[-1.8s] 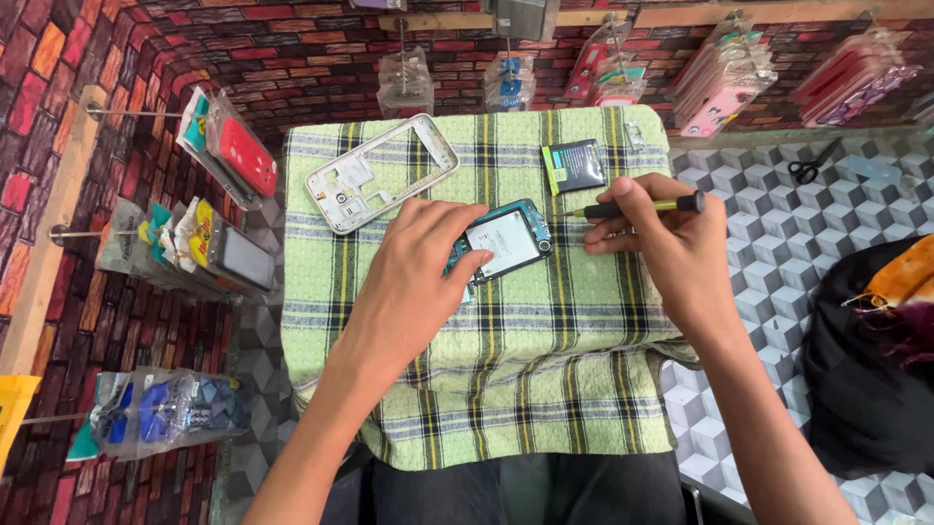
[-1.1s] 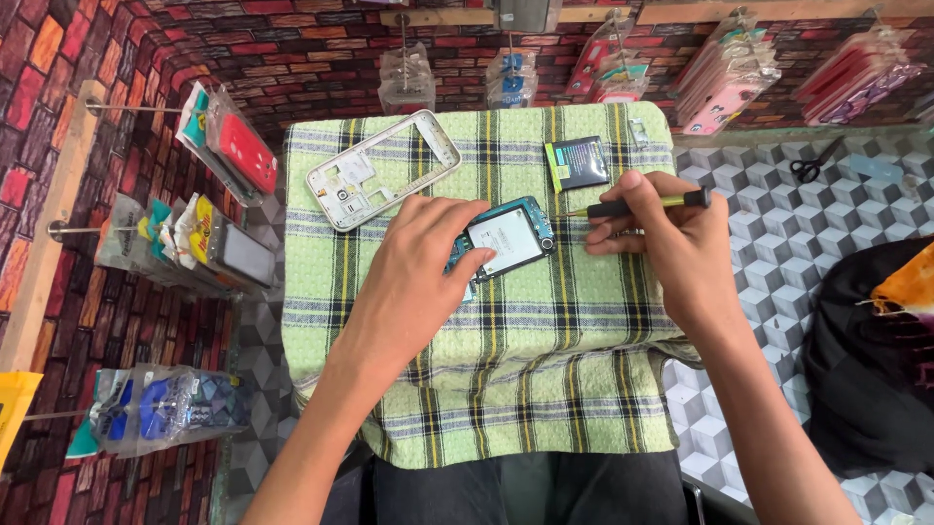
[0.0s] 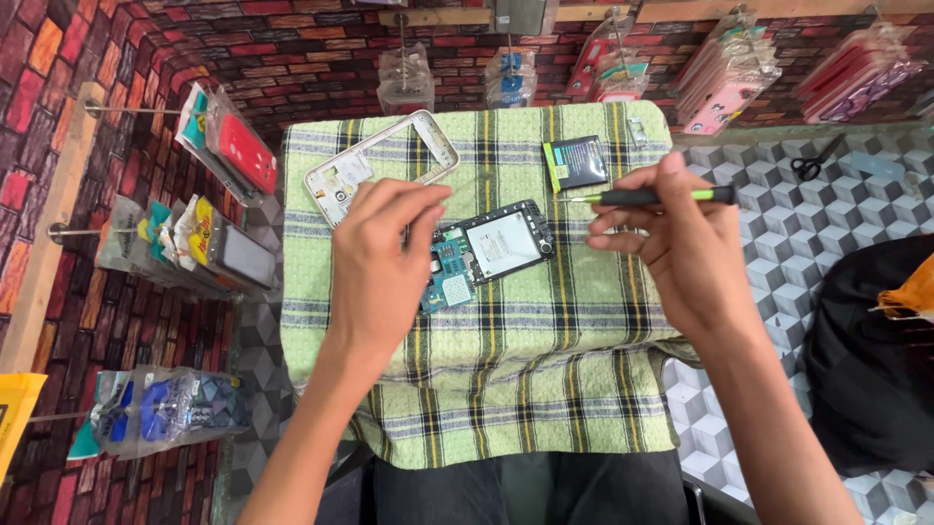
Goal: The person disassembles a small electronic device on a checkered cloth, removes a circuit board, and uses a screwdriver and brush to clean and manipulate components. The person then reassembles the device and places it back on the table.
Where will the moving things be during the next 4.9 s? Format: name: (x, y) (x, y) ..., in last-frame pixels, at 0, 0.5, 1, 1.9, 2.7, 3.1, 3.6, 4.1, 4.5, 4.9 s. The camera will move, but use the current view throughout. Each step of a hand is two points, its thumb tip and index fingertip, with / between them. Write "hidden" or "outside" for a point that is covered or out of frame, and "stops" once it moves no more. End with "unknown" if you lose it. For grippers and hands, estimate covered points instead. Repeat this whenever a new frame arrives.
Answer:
black phone chassis: (482, 252) (482, 252) (485, 255) (391, 178) (375, 152) (392, 169) (407, 266) (372, 279) stops
black and green screwdriver: (654, 195) (677, 130) (625, 174) (618, 201) stops
thin L-shaped blue circuit strip: (486, 196) (470, 169) stops
blue main circuit board: (447, 276) (447, 276) (423, 258) (379, 224) (410, 256) (441, 240) (510, 251) (518, 260) stops
small silver metal shield: (455, 290) (455, 290) hidden hidden hidden hidden (509, 264) (503, 274) stops
left hand: (439, 209)/(443, 187) (422, 203)/(431, 181) (500, 288)/(482, 208) (421, 198)/(358, 130) (383, 181)/(356, 171) (376, 176)/(338, 119) (411, 250)/(413, 215) (517, 298)/(508, 254) stops
right hand: (678, 159)/(627, 190) (707, 146)/(692, 132) (639, 200)/(631, 174) (633, 191)/(630, 174) (417, 267)/(436, 209) (465, 251)/(473, 217) (543, 254)/(542, 220) (606, 249)/(594, 222) (705, 336)/(722, 349) (643, 396)/(667, 357)

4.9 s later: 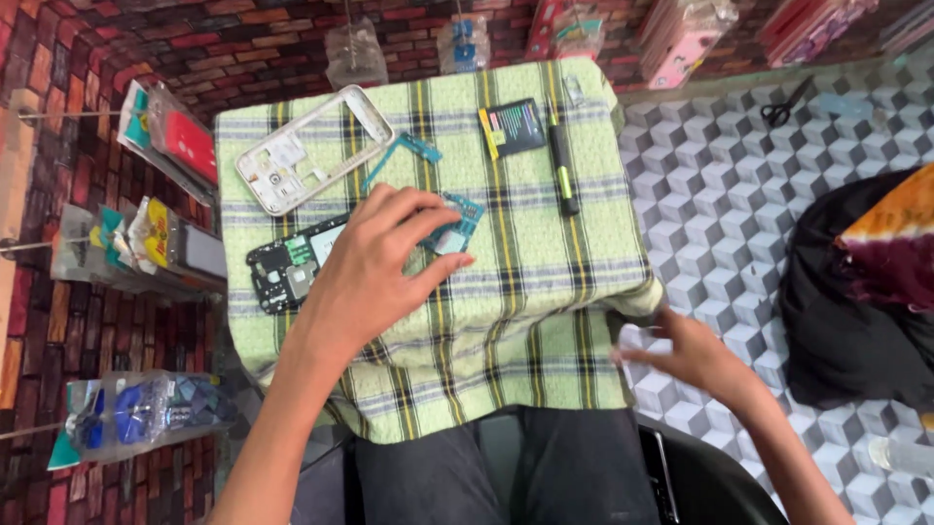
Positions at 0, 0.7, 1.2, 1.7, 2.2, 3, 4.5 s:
blue main circuit board: (454, 226) (452, 228) (449, 224) (444, 224) (454, 234) (496, 223) (490, 229)
small silver metal shield: (450, 242) (448, 245) (445, 239) (442, 241) (445, 247) hidden (487, 246)
left hand: (467, 263)/(455, 221) (463, 265)/(450, 220) (463, 262)/(450, 218) (462, 271)/(448, 215) (460, 270)/(471, 214) (491, 263)/(501, 211) (490, 258)/(495, 211)
right hand: (609, 354)/(633, 313) (500, 425)/(529, 356) (684, 299)/(677, 290) (658, 340)/(678, 325) (653, 341)/(666, 327) (667, 325)/(675, 318) (614, 346)/(612, 331)

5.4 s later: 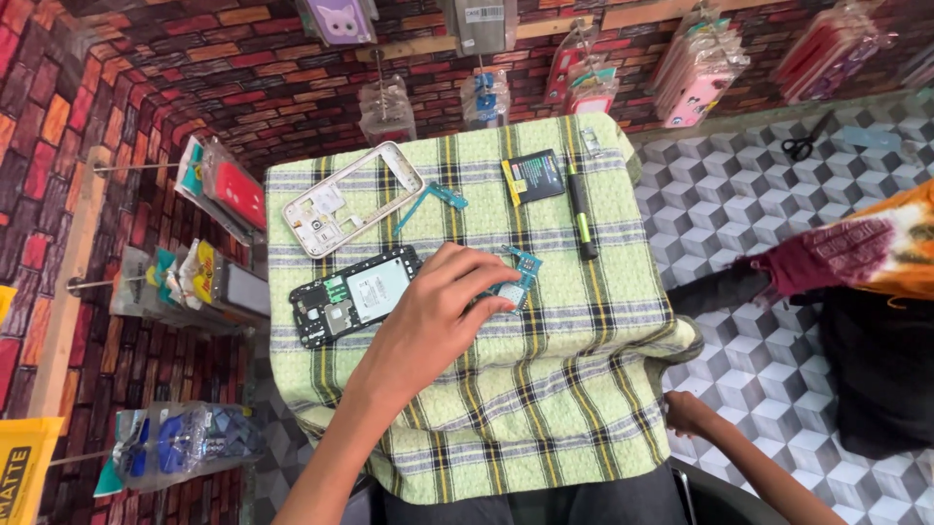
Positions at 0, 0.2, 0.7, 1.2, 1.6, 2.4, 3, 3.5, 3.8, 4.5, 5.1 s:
pink and yellow toothbrush: hidden hidden hidden hidden hidden (797, 375) (572, 278) (594, 280) (597, 286) (573, 302) (579, 304)
left hand: (512, 308)/(515, 279) (511, 308)/(517, 281) (515, 312)/(518, 273) (518, 331)/(524, 277) (512, 323)/(512, 274) (511, 319)/(517, 275) (499, 287)/(502, 236) (507, 309)/(498, 234) (510, 309)/(502, 237) (484, 290)/(514, 272) (490, 295)/(516, 276)
right hand: (659, 416)/(655, 405) (664, 406)/(654, 393) (659, 396)/(656, 399) (662, 389)/(657, 395) (665, 385)/(679, 389) (750, 352)/(742, 368) (586, 302)/(574, 260) (615, 297)/(595, 270) (616, 301)/(598, 277) (711, 331)/(720, 255) (794, 298)/(817, 252)

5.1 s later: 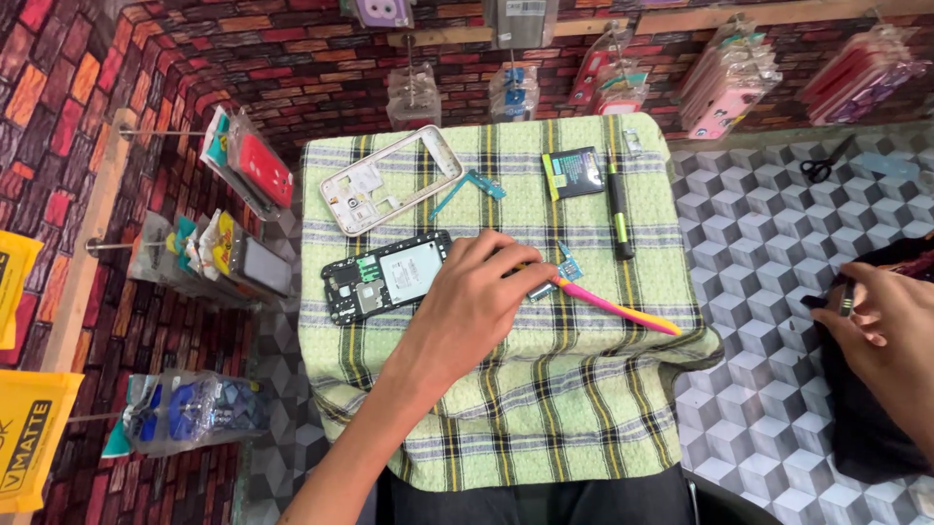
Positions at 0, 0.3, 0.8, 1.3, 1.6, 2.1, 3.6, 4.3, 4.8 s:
black and green screwdriver: (619, 211) (619, 211) (619, 211) (619, 211) (619, 211) (619, 211) (619, 211) (634, 269) (634, 271)
blue main circuit board: (556, 276) (557, 277) (557, 275) (559, 274) (558, 272) (557, 274) (546, 275) (541, 275) (537, 276)
pink and yellow toothbrush: (606, 305) (607, 306) (602, 303) (607, 303) (606, 301) (601, 301) (646, 215) stops
white and black flat battery: (848, 298) (740, 316) (692, 157) (559, 130) (547, 136) (527, 135) stops
small silver metal shield: (540, 292) (542, 293) (541, 292) (544, 291) (543, 289) (540, 289) (531, 282) (528, 279) (522, 285)
left hand: (520, 288)/(549, 271) (521, 287)/(550, 270) (520, 288)/(551, 270) (520, 286)/(552, 268) (518, 286)/(552, 267) (527, 285)/(548, 269) (544, 302)/(546, 212) (539, 307)/(541, 223) (539, 309)/(537, 234)
right hand: (819, 316)/(847, 272) (768, 319)/(771, 279) (715, 179)/(728, 158) (596, 126)/(592, 120) (589, 126)/(575, 122) (542, 151)/(529, 130) (615, 195)/(648, 194) (623, 284)/(626, 268) (651, 269)/(677, 230)

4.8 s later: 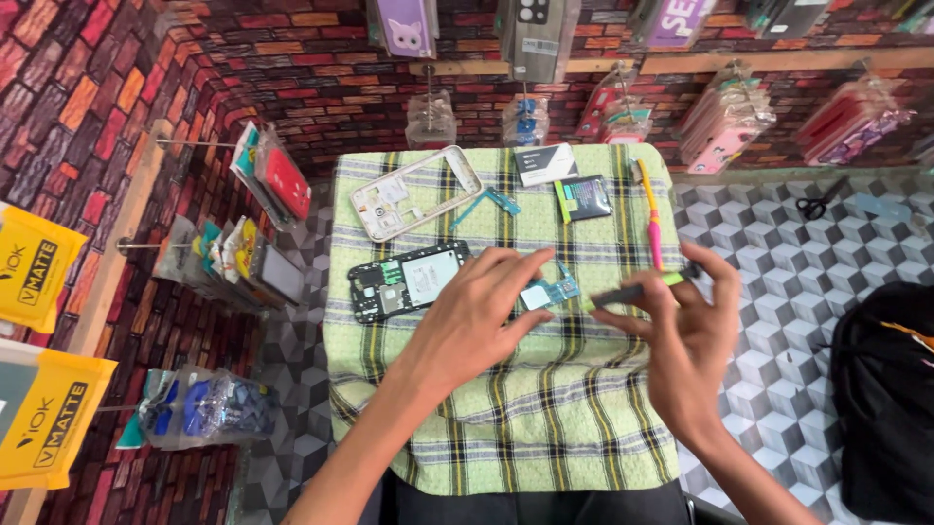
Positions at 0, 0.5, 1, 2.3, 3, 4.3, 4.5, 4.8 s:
black and green screwdriver: (642, 289) (724, 279) (692, 219) (627, 271) (628, 270) (628, 264) (639, 262) (649, 262)
pink and yellow toothbrush: (654, 230) (654, 230) (642, 196) (636, 187) stops
left hand: (551, 320)/(552, 249) (550, 318)/(551, 253) (550, 320)/(548, 257) (549, 325)/(552, 265) (549, 322)/(552, 274) (545, 320)/(553, 277) (543, 318)/(554, 270) (538, 323)/(544, 271)
right hand: (658, 287)/(683, 252) (694, 280)/(723, 230) (662, 231)/(684, 219) (620, 274)/(613, 270) (621, 268)/(614, 267) (635, 255)/(618, 259) (644, 253)/(627, 261) (657, 254)/(645, 258)

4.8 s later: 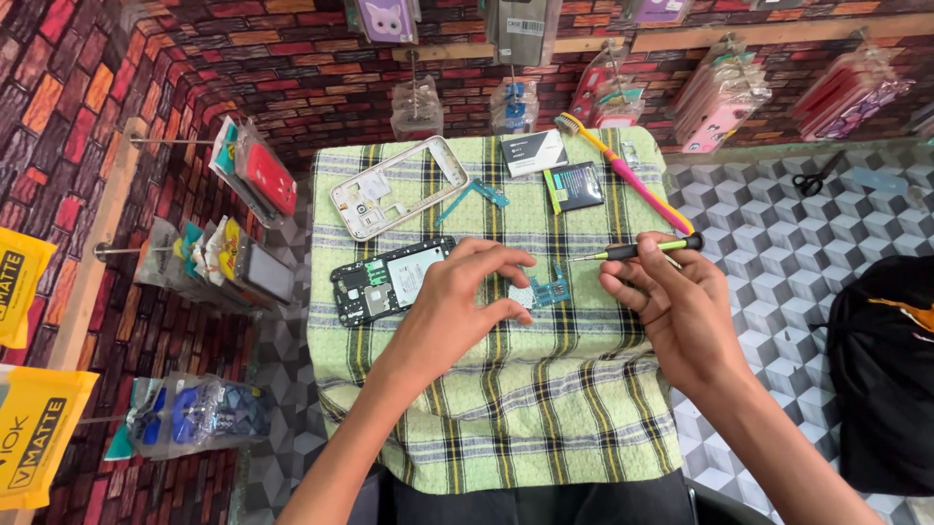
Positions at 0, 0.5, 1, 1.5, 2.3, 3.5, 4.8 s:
black and green screwdriver: (642, 249) (653, 252) (567, 325) (661, 273) (638, 276) (638, 259) (633, 261)
blue main circuit board: (543, 292) (536, 288) (536, 288) (571, 278) (565, 286) (552, 278) (545, 284)
small silver metal shield: (521, 296) (514, 285) (497, 270) (480, 255) (480, 255) hidden hidden
left hand: (529, 316)/(534, 263) (531, 308)/(532, 274) (471, 274)/(492, 250) (531, 294)/(552, 255) (557, 338)/(571, 250) (550, 325)/(543, 262) (551, 326)/(543, 265)
right hand: (650, 240)/(637, 245) (664, 244)/(646, 249) (548, 355)/(552, 294) (614, 283)/(607, 269) (601, 288)/(584, 282) (615, 258)/(605, 260) (615, 256)/(604, 263)

